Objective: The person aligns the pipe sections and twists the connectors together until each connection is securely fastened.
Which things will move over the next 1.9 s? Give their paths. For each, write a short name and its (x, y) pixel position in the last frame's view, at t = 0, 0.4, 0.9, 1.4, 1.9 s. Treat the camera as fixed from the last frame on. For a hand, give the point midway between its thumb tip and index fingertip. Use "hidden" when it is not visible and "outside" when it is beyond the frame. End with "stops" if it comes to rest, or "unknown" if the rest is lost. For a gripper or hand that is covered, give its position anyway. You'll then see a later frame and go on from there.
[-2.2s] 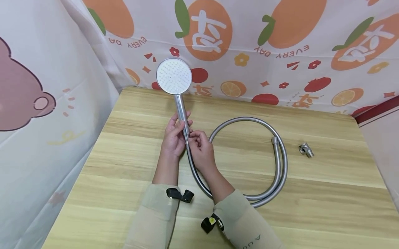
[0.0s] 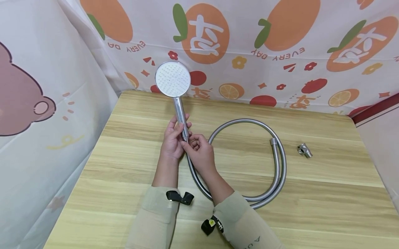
chrome handheld shower head: (176, 94) (175, 94) (175, 94) (175, 95) (171, 104)
left hand: (172, 117) (172, 117) (172, 117) (171, 117) (165, 122)
right hand: (175, 141) (174, 139) (173, 140) (177, 137) (192, 132)

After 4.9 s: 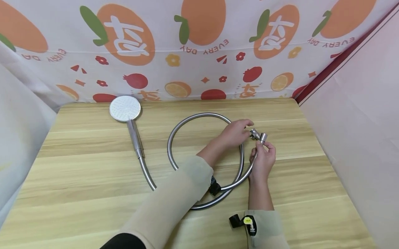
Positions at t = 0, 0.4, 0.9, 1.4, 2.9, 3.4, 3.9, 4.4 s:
flexible metal shower hose: (220, 117) (221, 116) (222, 116) (220, 115) (202, 118) stops
small metal angle valve: (255, 134) (257, 137) (253, 140) (235, 129) (190, 127) stops
left hand: (242, 128) (250, 137) (245, 142) (230, 131) (183, 128) stops
right hand: (251, 142) (256, 142) (256, 142) (250, 138) (202, 131) (192, 135) (190, 136) (189, 137)

